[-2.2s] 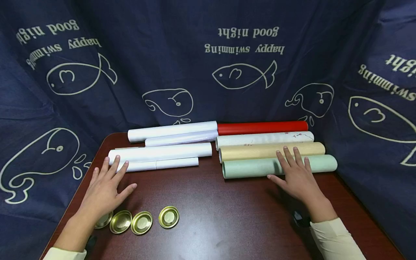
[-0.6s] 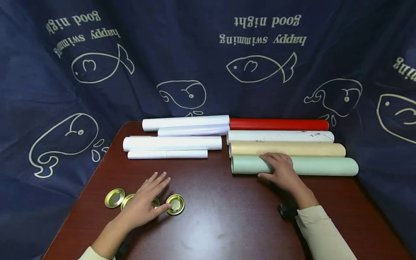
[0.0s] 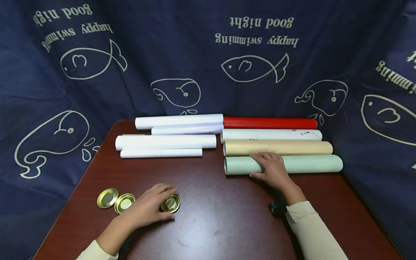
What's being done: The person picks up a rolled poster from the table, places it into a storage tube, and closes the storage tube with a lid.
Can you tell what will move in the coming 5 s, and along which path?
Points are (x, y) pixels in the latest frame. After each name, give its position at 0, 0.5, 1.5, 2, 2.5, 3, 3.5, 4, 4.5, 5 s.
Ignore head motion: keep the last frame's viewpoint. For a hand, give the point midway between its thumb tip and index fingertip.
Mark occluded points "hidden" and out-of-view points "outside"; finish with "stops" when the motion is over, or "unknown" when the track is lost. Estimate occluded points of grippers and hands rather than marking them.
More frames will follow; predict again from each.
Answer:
mint green storage tube: (284, 165) (283, 166) (281, 172) (278, 175) (276, 174) (276, 175) (274, 176) (271, 178) stops
thin white rolled poster: (161, 153) (161, 153) (162, 153) (159, 156) (158, 158) (154, 167) (163, 175) (180, 179) (190, 181) (189, 180)
left hand: (179, 203) (174, 182) (165, 154) (163, 156) (162, 158) (156, 168) (167, 177) (187, 181) (197, 184) (179, 180)
right hand: (254, 165) (254, 167) (252, 175) (249, 177) (250, 176) (252, 177) (249, 179) (246, 181) stops

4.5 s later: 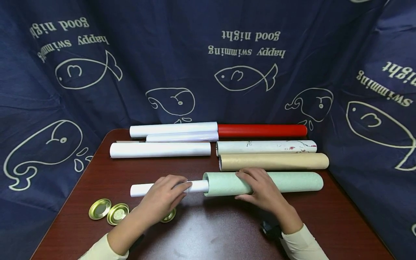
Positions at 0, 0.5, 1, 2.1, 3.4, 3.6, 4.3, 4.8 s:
gold metal lid: (169, 215) (169, 215) (169, 215) (169, 215) (169, 215) (169, 215) (168, 212) (179, 190)
left hand: (192, 189) (174, 186) (151, 187) (188, 191) (192, 206) (184, 213) (176, 214) (189, 191)

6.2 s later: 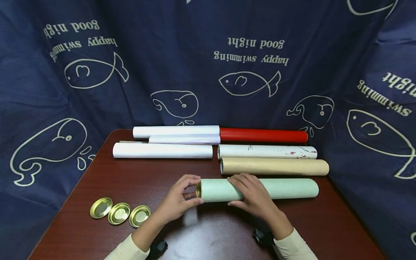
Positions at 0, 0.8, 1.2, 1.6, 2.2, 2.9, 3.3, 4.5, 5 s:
mint green storage tube: (259, 189) (279, 182) (279, 176) (278, 170) stops
tan storage tube: (275, 167) (275, 167) (275, 167) (275, 167) (275, 167) (275, 167) (272, 151) stops
gold metal lid: (199, 190) (222, 184) (224, 177) (223, 168) stops
left hand: (206, 193) (169, 167) (158, 149) (161, 142) (166, 144) (167, 152) (167, 157) stops
right hand: (232, 192) (253, 184) (253, 178) (252, 172) (254, 169) (264, 153) (259, 154) (253, 154) (253, 155)

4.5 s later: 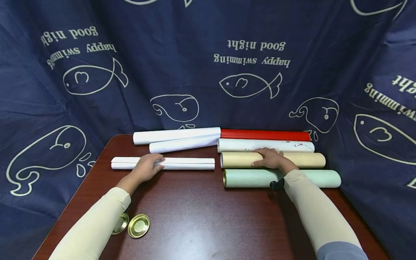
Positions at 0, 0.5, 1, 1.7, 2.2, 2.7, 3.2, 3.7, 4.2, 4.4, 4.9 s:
tan storage tube: (273, 160) (273, 160) (273, 159) (287, 153) (288, 179) (282, 187) (283, 187) (281, 190) stops
wide white rolled poster: (163, 164) (163, 164) (164, 164) (155, 165) (148, 172) (148, 182) (151, 186) (157, 189) (179, 191) (183, 190) (186, 190)
left hand: (167, 164) (167, 163) (167, 164) (159, 166) (152, 175) (152, 185) (154, 189) (170, 190) (194, 193) (207, 193) (213, 195)
right hand: (256, 158) (255, 159) (254, 161) (262, 154) (264, 176) (261, 184) (260, 186) (256, 189) (254, 192) stops

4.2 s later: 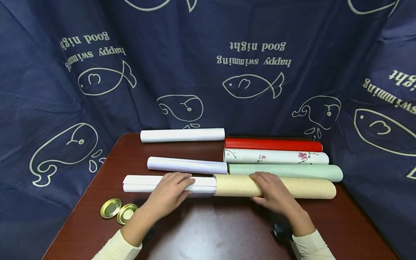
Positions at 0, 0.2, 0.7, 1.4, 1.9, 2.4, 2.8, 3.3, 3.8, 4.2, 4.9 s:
tan storage tube: (275, 187) (274, 187) (274, 186) (274, 189) (273, 189) (273, 188) (272, 188) (271, 188) (270, 188) (273, 190) (287, 186)
wide white rolled poster: (182, 185) (186, 184) (188, 184) (188, 187) (194, 188) (201, 187) (201, 187) (205, 188) (211, 188) hidden hidden
left hand: (197, 187) (209, 188) (214, 189) (172, 189) (190, 191) (198, 186) (199, 187) (204, 188) (215, 187) (210, 185) (183, 165)
right hand: (255, 188) (254, 188) (254, 188) (254, 191) (254, 192) (254, 190) (253, 190) (252, 190) (252, 190) (253, 192) (265, 188)

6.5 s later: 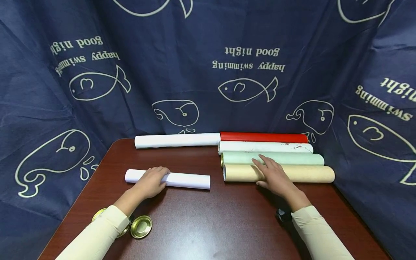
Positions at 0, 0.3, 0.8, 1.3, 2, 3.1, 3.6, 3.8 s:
tan storage tube: (279, 173) (279, 173) (279, 173) (279, 173) (279, 174) (277, 185) stops
gold metal lid: (141, 227) (141, 227) (141, 227) (141, 227) (142, 226) (171, 203) (205, 187) (209, 187)
left hand: (171, 179) (170, 179) (170, 179) (165, 183) (156, 213) (181, 204) (210, 187) (215, 186)
right hand: (259, 172) (261, 170) (260, 171) (257, 175) (256, 175) (253, 188) stops

